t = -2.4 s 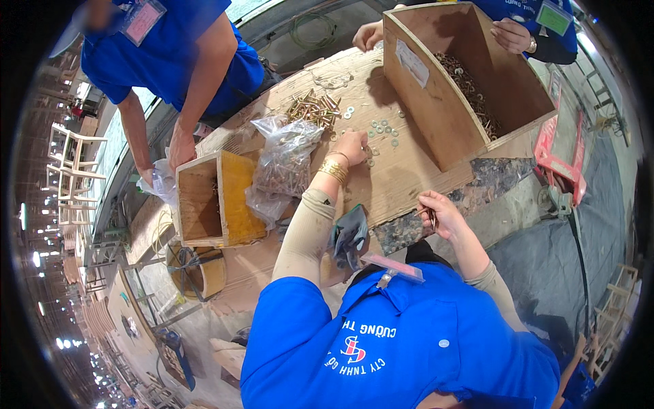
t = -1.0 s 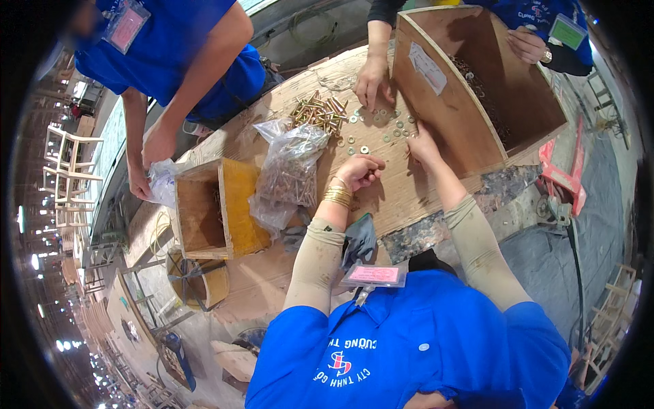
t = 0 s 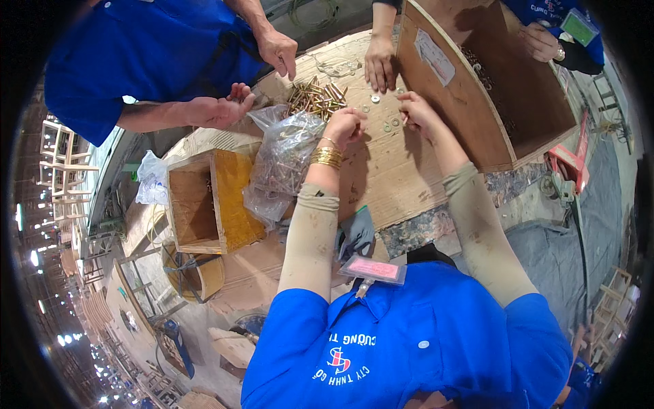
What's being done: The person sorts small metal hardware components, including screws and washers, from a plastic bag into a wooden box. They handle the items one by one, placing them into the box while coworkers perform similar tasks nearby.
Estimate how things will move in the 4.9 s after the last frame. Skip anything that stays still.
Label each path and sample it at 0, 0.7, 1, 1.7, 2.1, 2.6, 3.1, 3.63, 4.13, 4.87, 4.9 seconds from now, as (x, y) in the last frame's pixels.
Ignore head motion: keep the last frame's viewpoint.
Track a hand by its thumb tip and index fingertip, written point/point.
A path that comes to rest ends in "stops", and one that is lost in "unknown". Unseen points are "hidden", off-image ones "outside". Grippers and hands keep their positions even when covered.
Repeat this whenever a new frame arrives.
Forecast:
handful of brass screws: (405, 118) hidden hidden (402, 157) (427, 168) (514, 139) (548, 81) (536, 72) (548, 85) hidden hidden
handful of silver washers: (390, 125) (386, 125) (383, 137) (373, 173) (405, 183) (480, 168) (529, 107) (523, 99) (511, 83) stops
left hand: (360, 124)/(366, 121) (371, 132)/(380, 117) (372, 129)/(375, 121) (374, 171)/(377, 167) (399, 178)/(407, 172) (478, 155)/(480, 152) (525, 97)/(526, 96) (523, 89)/(524, 89) (508, 76)/(507, 77) (510, 71)/(509, 72) (509, 68)/(509, 69)
right hand: (400, 110)/(395, 108) (405, 106)/(402, 90) (393, 107)/(388, 88) (388, 141)/(383, 136) (411, 161)/(414, 164) (488, 144)/(494, 143) (534, 91)/(543, 87) (526, 79)/(530, 76) (542, 72)/(532, 64) (527, 83)/(522, 77) (525, 83)/(522, 78)

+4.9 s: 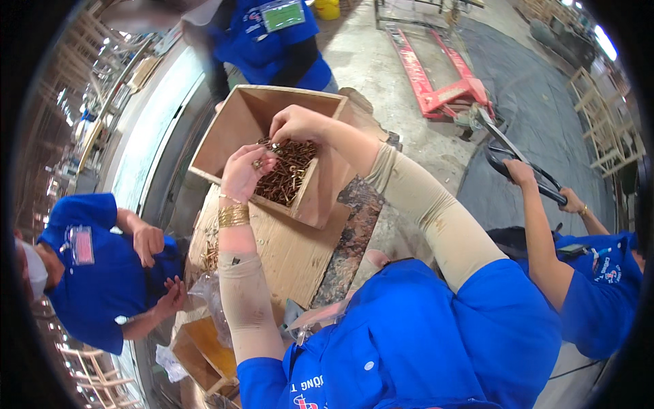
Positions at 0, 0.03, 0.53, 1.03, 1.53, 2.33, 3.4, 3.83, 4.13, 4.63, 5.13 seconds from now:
handful of brass screws: hidden hidden hidden hidden hidden hidden (286, 172) (299, 193) (308, 207) (324, 232) (326, 212)
handful of silver washers: (259, 163) (253, 166) (234, 221) hidden hidden hidden (237, 190) hidden hidden hidden (276, 227)
left hand: (258, 150)/(263, 148) (255, 150)/(258, 148) (230, 205)/(235, 199) (239, 212)/(243, 204) (241, 203)/(246, 198) (244, 201)/(249, 198) (241, 168)/(246, 166) (289, 211)/(287, 223) (293, 225)/(289, 234) (280, 237)/(286, 224) (278, 215)/(291, 209)
right hand: (272, 142)/(270, 140) (270, 145)/(269, 142) (234, 208)/(236, 206) (257, 212)/(264, 210) (260, 213)/(257, 203) (251, 212)/(249, 200) (282, 162)/(278, 158) (299, 176)/(297, 159) (300, 200)/(294, 192) (321, 220)/(323, 221) (318, 205)/(315, 203)

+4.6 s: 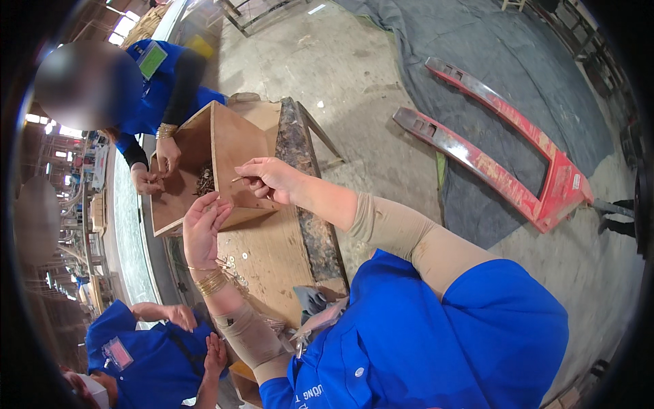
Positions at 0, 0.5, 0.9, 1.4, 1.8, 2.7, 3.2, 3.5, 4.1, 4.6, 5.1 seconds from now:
handful of brass screws: (248, 180) (227, 153) hidden hidden hidden (217, 125) (196, 131) (196, 131) (196, 132) (196, 132) (204, 136)
handful of silver washers: hidden (210, 198) (207, 190) (203, 180) (201, 174) (200, 156) (200, 146) (202, 153) (197, 157) (197, 151) (196, 146)
left hand: (216, 204)/(218, 193) (204, 185)/(213, 177) (194, 171)/(199, 163) (196, 163)/(200, 155) (198, 159)/(203, 157) (204, 135)/(208, 137) (195, 144)/(198, 142) (200, 154)/(202, 152) (194, 159)/(197, 156) (196, 142)/(203, 144) (195, 143)/(201, 142)
right hand: (237, 170)/(242, 173) (217, 149)/(217, 152) (189, 161)/(189, 159) (196, 153)/(198, 155) (217, 112)/(216, 116) (208, 118)/(209, 123) (191, 123)/(195, 130) (191, 142)/(193, 144) (189, 143)/(191, 150) (187, 130)/(180, 135) (189, 136)/(190, 140)

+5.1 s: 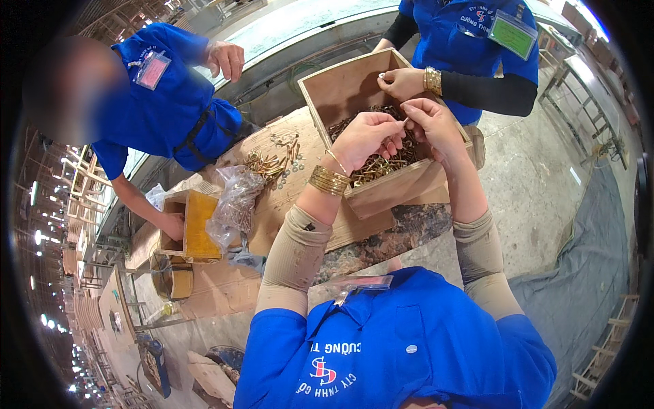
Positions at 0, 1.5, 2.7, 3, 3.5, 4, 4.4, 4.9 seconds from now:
handful of brass screws: hidden hidden (284, 162) (284, 162) (277, 162) (305, 154) (305, 158) (305, 162)
left hand: (399, 125)/(403, 131) (381, 119)/(372, 100) (271, 169)/(273, 168) (290, 206)/(291, 203) (288, 226)/(292, 224) (284, 193)/(284, 188) (288, 187)/(287, 182) (286, 187)/(285, 183)
right hand: (409, 105)/(405, 107) (392, 119)/(397, 116) (332, 253)/(329, 251) (288, 199)/(284, 192) (279, 174)/(272, 166) (294, 150)/(293, 147) (309, 168)/(315, 163) (306, 170)/(311, 166)

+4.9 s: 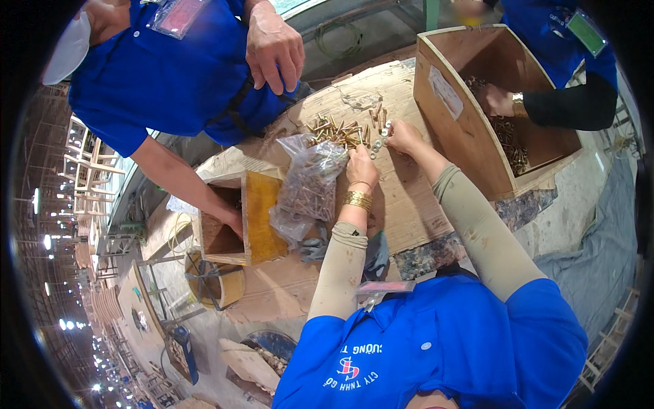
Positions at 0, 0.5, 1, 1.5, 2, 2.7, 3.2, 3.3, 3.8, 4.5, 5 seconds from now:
handful of brass screws: (390, 131) (387, 135) hidden hidden hidden (405, 172) (432, 204) (430, 209) (428, 214) (414, 219) (447, 232)
handful of silver washers: (377, 146) (376, 147) (368, 159) (360, 173) (374, 181) (394, 193) (395, 200) (393, 202) (411, 217) (396, 229) (421, 222)
left hand: (367, 160)/(365, 155) (371, 158)/(370, 145) (369, 158)/(370, 153) (357, 161)/(361, 161) (370, 163)/(364, 163) (391, 181)/(399, 177) (390, 198)/(396, 195) (389, 200)/(395, 196) (407, 209)/(408, 209) (394, 217)/(395, 218) (413, 214)/(416, 215)
right hand: (388, 141)/(392, 135) (385, 146)/(386, 138) (385, 154)/(387, 147) (380, 157)/(384, 152) (384, 160)/(386, 153) (397, 181)/(399, 178) (423, 197)/(418, 193) (422, 201)/(420, 197) (422, 205)/(422, 201) (415, 211)/(417, 209) (450, 244)/(446, 236)

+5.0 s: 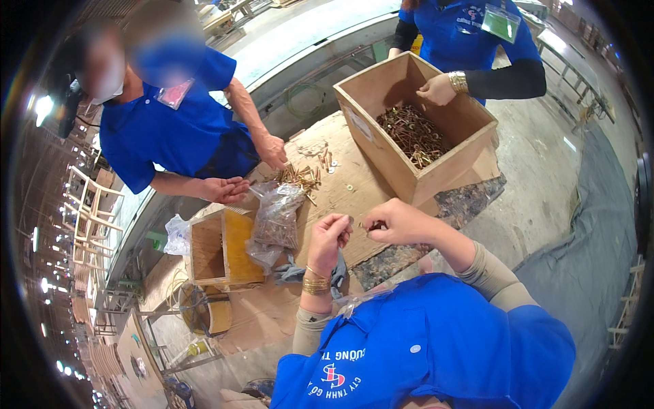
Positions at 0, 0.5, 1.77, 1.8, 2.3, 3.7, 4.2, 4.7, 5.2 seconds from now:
handful of brass screws: (375, 226) (437, 126) (446, 120) (446, 120) (442, 103) (448, 108) (433, 113) (434, 106) (432, 106)
handful of silver washers: (349, 221) (411, 149) (413, 127) (414, 127) (413, 125) (426, 123) (424, 124) (416, 123) (416, 122)
left hand: (345, 218)/(349, 220) (408, 144)/(414, 142) (419, 114)/(423, 118) (419, 114)/(423, 118) (420, 113)/(422, 116) (432, 116)/(434, 119) (426, 118)/(428, 119) (425, 110)/(425, 111) (423, 107)/(425, 108)
right hand: (375, 232)/(373, 228) (426, 130)/(424, 111) (434, 104)/(431, 105) (434, 104)/(431, 105) (433, 96)/(435, 98) (450, 89)/(438, 97) (433, 100)/(430, 107) (437, 92)/(434, 100) (432, 99)/(429, 98)

